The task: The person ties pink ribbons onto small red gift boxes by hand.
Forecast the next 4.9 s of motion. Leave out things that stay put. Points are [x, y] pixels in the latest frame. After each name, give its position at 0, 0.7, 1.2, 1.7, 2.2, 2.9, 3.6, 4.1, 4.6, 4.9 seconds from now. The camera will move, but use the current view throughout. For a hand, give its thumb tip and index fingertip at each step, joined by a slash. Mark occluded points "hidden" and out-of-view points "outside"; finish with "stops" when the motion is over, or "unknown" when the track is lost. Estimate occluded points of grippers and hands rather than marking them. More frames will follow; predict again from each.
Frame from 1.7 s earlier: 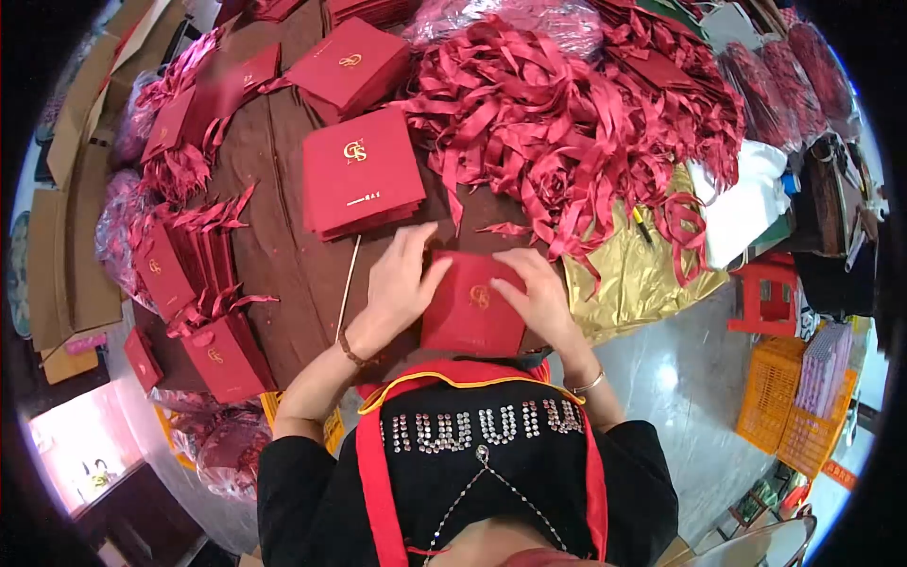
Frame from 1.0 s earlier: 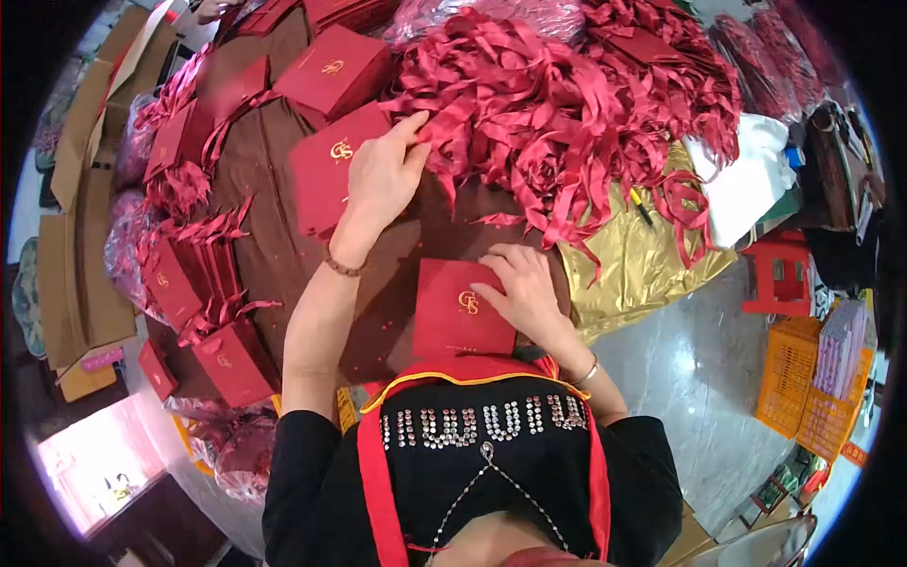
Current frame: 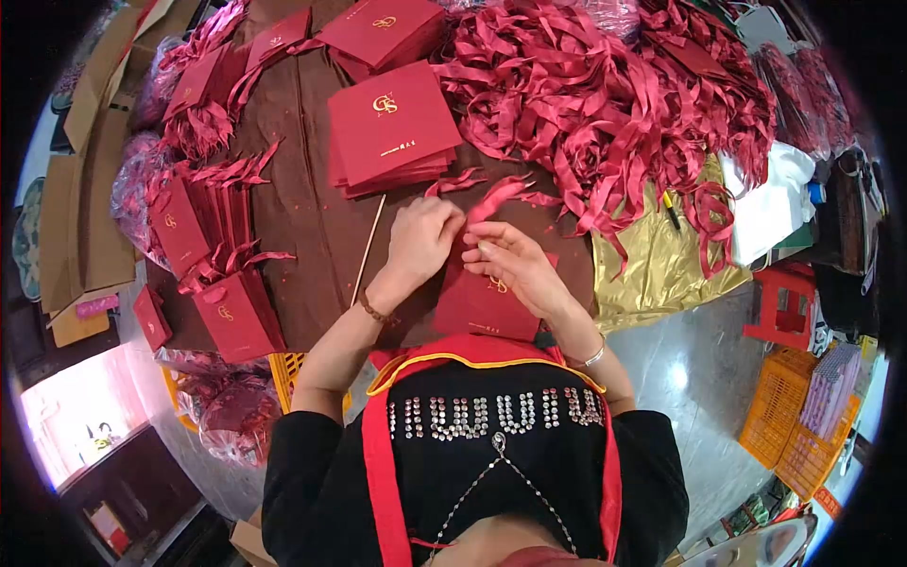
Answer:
pink satin ribbon: [541, 200] [541, 200] [551, 189] [507, 174] [355, 216] [364, 256] [376, 268] [379, 266] stops
pink satin ribbon: [479, 207] [507, 113] hidden hidden hidden hidden hidden hidden hidden hidden
left hand: [452, 220]/[452, 215] [527, 76]/[537, 95] [540, 207]/[532, 199] [472, 93]/[498, 87] [420, 237]/[420, 228] [462, 278]/[461, 267] [473, 264]/[471, 259] [480, 262]/[477, 259] [486, 259]/[479, 259] [485, 253]/[481, 252]
right hand: [486, 244]/[472, 231] [565, 232]/[564, 212] [563, 179]/[554, 171] [547, 179]/[529, 180] [514, 234]/[505, 217] [504, 253]/[496, 250] stops

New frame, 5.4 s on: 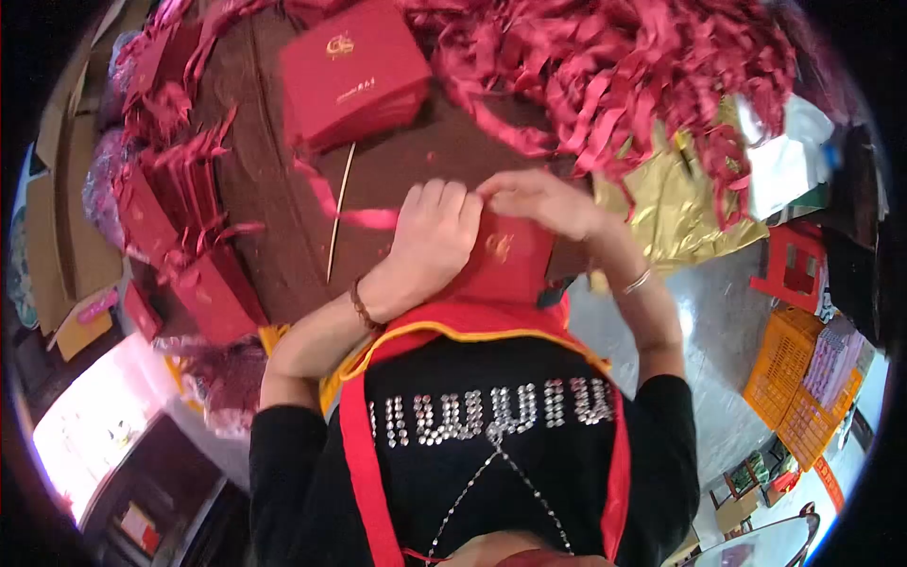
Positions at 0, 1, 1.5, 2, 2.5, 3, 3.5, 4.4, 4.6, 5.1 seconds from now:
red paper gift bag with gold logo: [496, 252] [462, 276] [431, 272] [441, 250] [470, 241] [467, 245] [470, 245] [474, 246] [469, 249] [462, 269]
pink satin ribbon: [357, 217] [326, 194] [382, 243] [415, 240] [387, 242] [380, 229] [417, 232] [435, 214] [424, 216] [429, 188]
left hand: [461, 226]/[465, 214] [415, 225]/[427, 220] [444, 202]/[446, 207] [407, 190]/[404, 157] [320, 281]/[346, 260] [331, 248]/[346, 258] [396, 229]/[419, 227] [460, 241]/[462, 229] [459, 237]/[463, 221] [421, 221]/[420, 214]
right hand: [492, 206]/[477, 201] [442, 249]/[425, 233] [451, 246]/[436, 235] [455, 218]/[441, 205] [484, 197]/[478, 182] [539, 197]/[527, 189] [531, 216]/[529, 202] [510, 219]/[506, 211] [501, 224]/[497, 213] [467, 227]/[475, 211]

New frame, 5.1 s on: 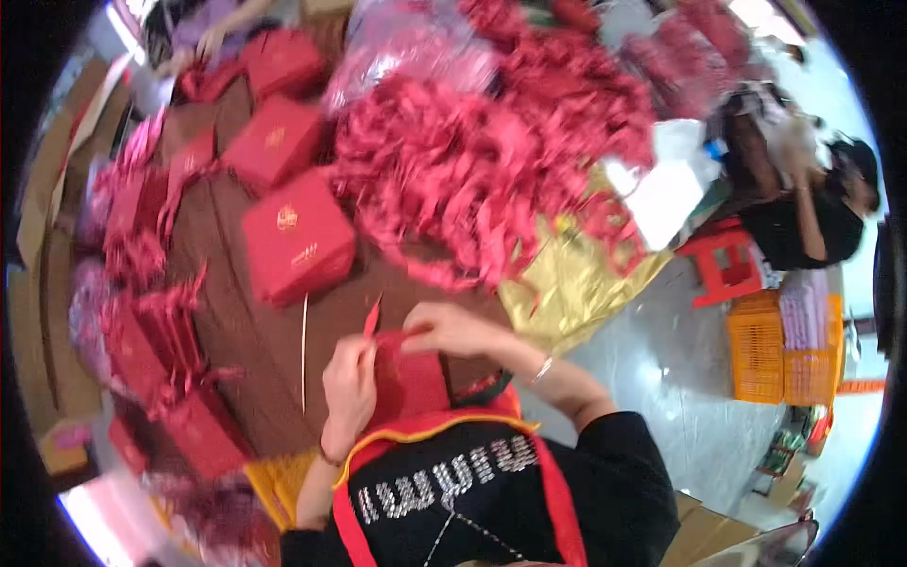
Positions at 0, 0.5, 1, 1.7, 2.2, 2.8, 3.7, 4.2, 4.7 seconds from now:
red paper gift bag with gold logo: [407, 376] [385, 391] [384, 363] [390, 368] [392, 371] [395, 368] [393, 377] [402, 376] [391, 380]
pink satin ribbon: [371, 323] [341, 330] [324, 381] [327, 383] [327, 384] [330, 379] [362, 327] [331, 386] [359, 328]
left hand: [370, 349]/[368, 344] [355, 350]/[357, 348] [380, 358]/[376, 353] [387, 348]/[382, 347] [387, 354]/[382, 353] [389, 346]/[383, 348] [373, 356]/[370, 355] [392, 344]/[387, 343] [366, 363]/[364, 356]
right hand: [406, 348]/[410, 336] [390, 360]/[390, 346] [406, 346]/[397, 336] stops

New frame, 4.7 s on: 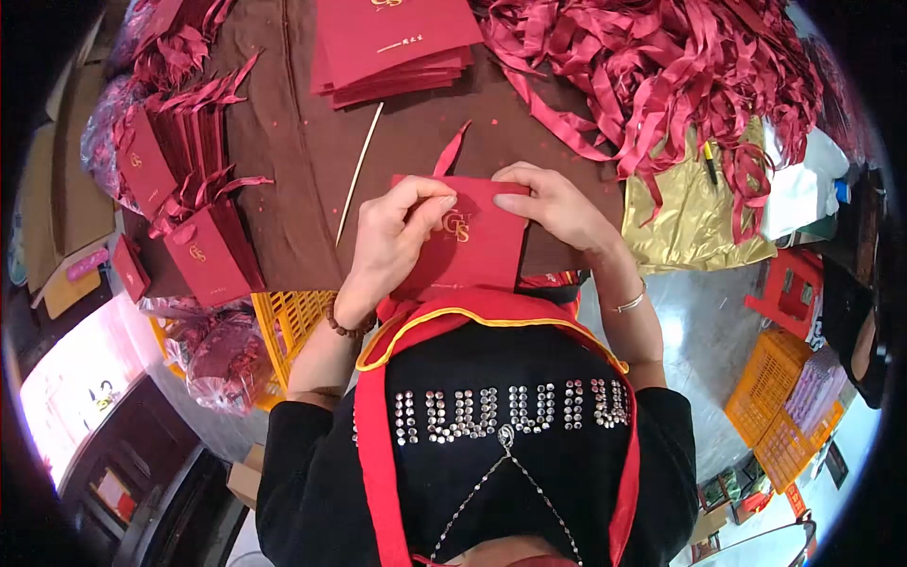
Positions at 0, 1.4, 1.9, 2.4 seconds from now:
red paper gift bag with gold logo: [462, 235] [488, 231] stops
pink satin ribbon: [448, 156] [410, 205] stops
left hand: [441, 205]/[442, 196] [493, 214]/[491, 204] [494, 210]/[489, 205] [499, 201]/[492, 197]
right hand: [499, 203]/[491, 188] [522, 206]/[510, 198] [523, 206]/[514, 194] [525, 199]/[512, 194]

